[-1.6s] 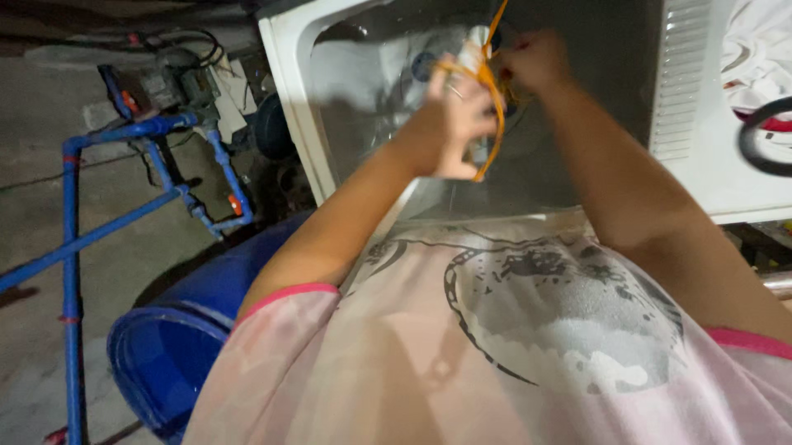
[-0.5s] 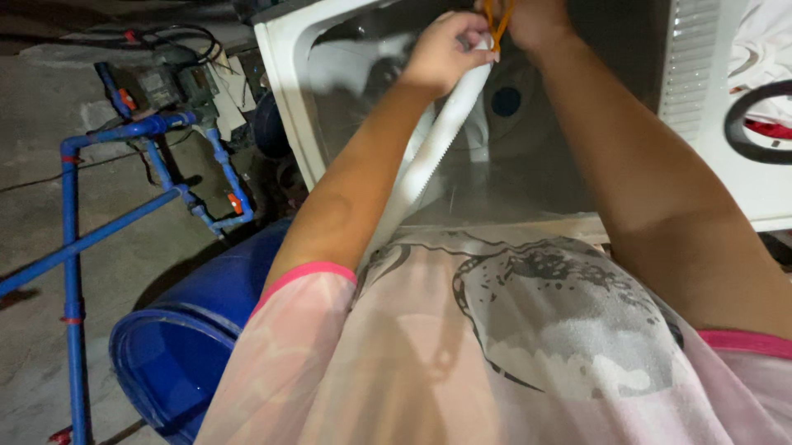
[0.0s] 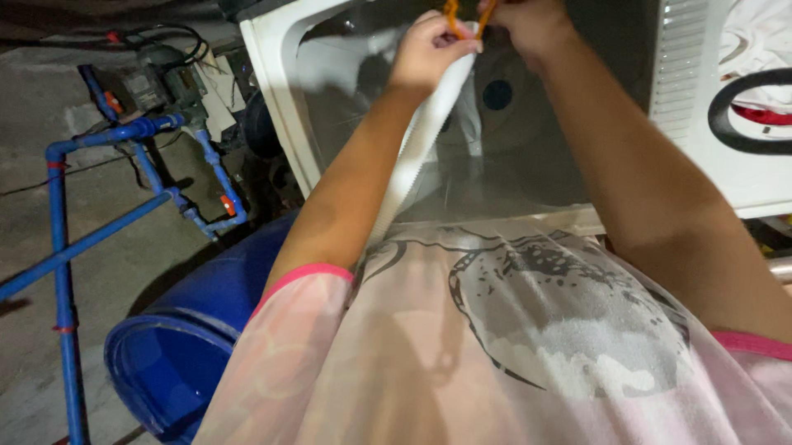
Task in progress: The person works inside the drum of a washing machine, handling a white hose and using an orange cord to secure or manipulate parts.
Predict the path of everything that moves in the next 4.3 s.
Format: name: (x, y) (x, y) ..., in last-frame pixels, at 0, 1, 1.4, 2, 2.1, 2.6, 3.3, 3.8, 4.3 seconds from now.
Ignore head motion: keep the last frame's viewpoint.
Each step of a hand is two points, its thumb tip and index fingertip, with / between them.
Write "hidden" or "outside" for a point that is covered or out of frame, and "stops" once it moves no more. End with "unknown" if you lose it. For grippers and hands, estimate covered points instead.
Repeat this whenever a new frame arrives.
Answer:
white corrugated hose: (420, 141) (418, 119) (412, 133) (409, 179) (412, 175) (406, 166) (403, 160) (404, 154) (403, 153)
orange cord: (473, 20) (470, 45) (463, 61) (498, 71) (500, 71) (473, 85) (464, 58) (472, 52) (471, 42)
left hand: (474, 46)/(468, 40) (474, 124)/(468, 108) (484, 126)/(480, 111) (477, 95)/(471, 62) (477, 92)/(469, 41) (462, 71)/(455, 36) (457, 71)/(444, 26) (458, 50)/(447, 21) (460, 41)/(452, 13)
right hand: (487, 18)/(482, 6) (467, 50)/(475, 40) (479, 68)/(486, 50) (523, 77)/(527, 60) (530, 79)/(534, 60) (518, 115)/(516, 80) (474, 77)/(472, 74) (473, 74)/(477, 76) (473, 69)/(468, 55)

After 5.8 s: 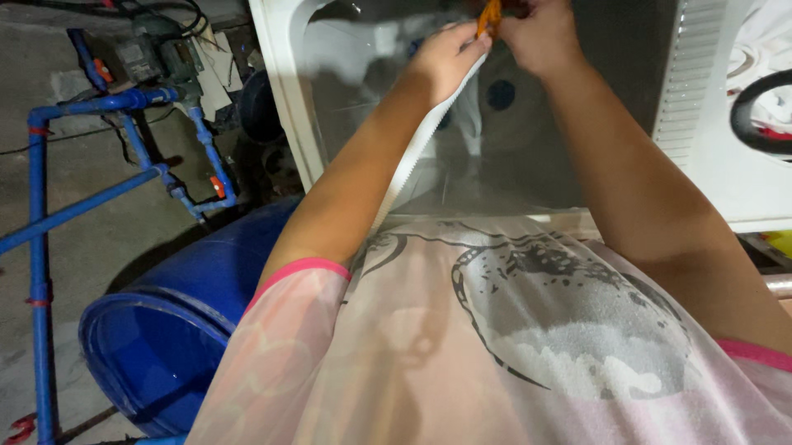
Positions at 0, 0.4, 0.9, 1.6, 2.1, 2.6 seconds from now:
orange cord: (490, 17) (485, 16) (468, 16) (494, 57) (492, 64) (490, 26)
left hand: (486, 41)/(484, 33) (486, 38)/(487, 12) (479, 36)/(478, 15) (476, 31)/(476, 15) (480, 30)/(477, 17) (481, 36)/(484, 25)
right hand: (496, 23)/(493, 3) (486, 8)/(479, 3) (488, 3)/(483, 6) (482, 70)/(484, 63) (466, 84)/(472, 80) (515, 21)/(518, 21)

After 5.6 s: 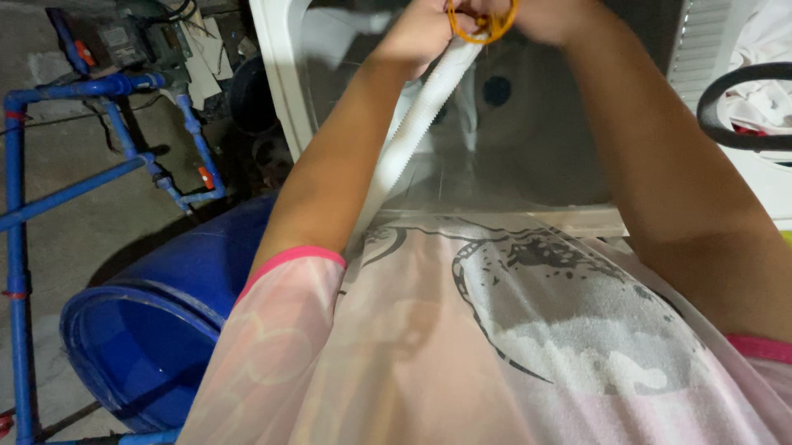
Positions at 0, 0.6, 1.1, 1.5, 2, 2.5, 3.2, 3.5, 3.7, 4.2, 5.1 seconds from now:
white corrugated hose: (406, 141) (410, 141) (409, 140) (409, 140) (411, 139) (411, 139) (411, 140) (404, 140) (394, 140) (391, 154) (413, 136)
left hand: (474, 28)/(477, 14) (477, 34)/(479, 15) (480, 29)/(473, 11) (482, 16)/(477, 3) (484, 8)/(477, 7) (482, 9)/(473, 9) (484, 64)/(480, 17) (476, 60)/(466, 19) (471, 61)/(469, 23) (447, 90)/(438, 47) (424, 102)/(419, 74)
right hand: (471, 3)/(472, 19) (480, 30)/(483, 12) (485, 20)/(485, 5) unknown

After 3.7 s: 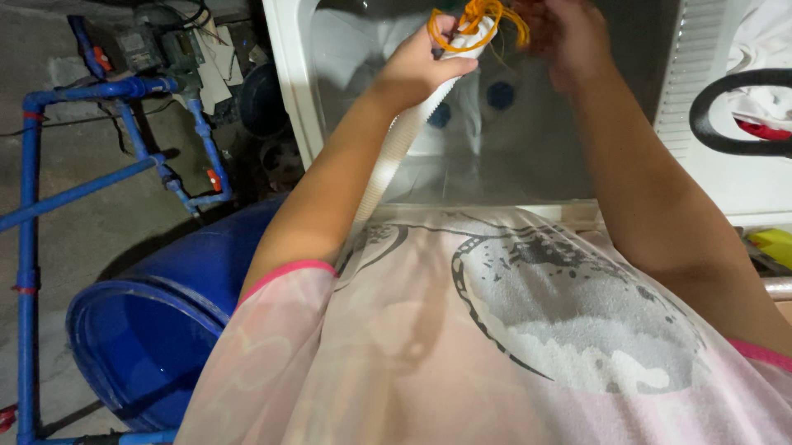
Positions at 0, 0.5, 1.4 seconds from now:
white corrugated hose: (397, 145) (394, 158) (416, 140)
orange cord: (478, 19) (497, 21) (497, 21)
left hand: (473, 66)/(471, 29) (449, 94)/(441, 52) (427, 104)/(422, 77)
right hand: outside (576, 4)/(565, 6) (599, 62)/(594, 56)

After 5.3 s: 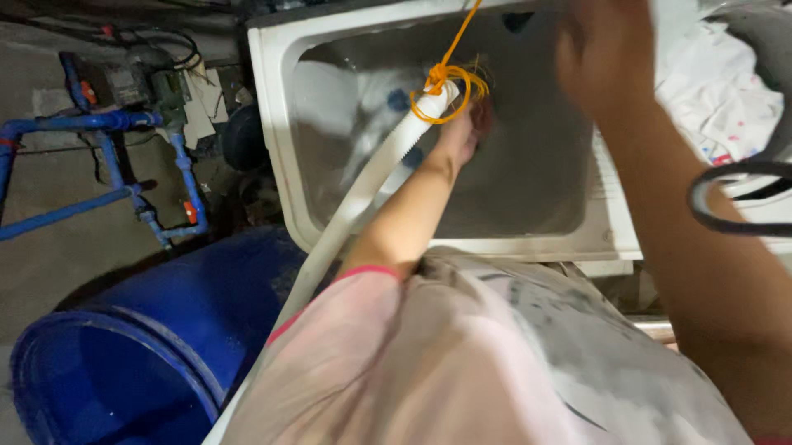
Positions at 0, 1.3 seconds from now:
left hand: (476, 89)/(484, 92) (483, 121)/(488, 129)

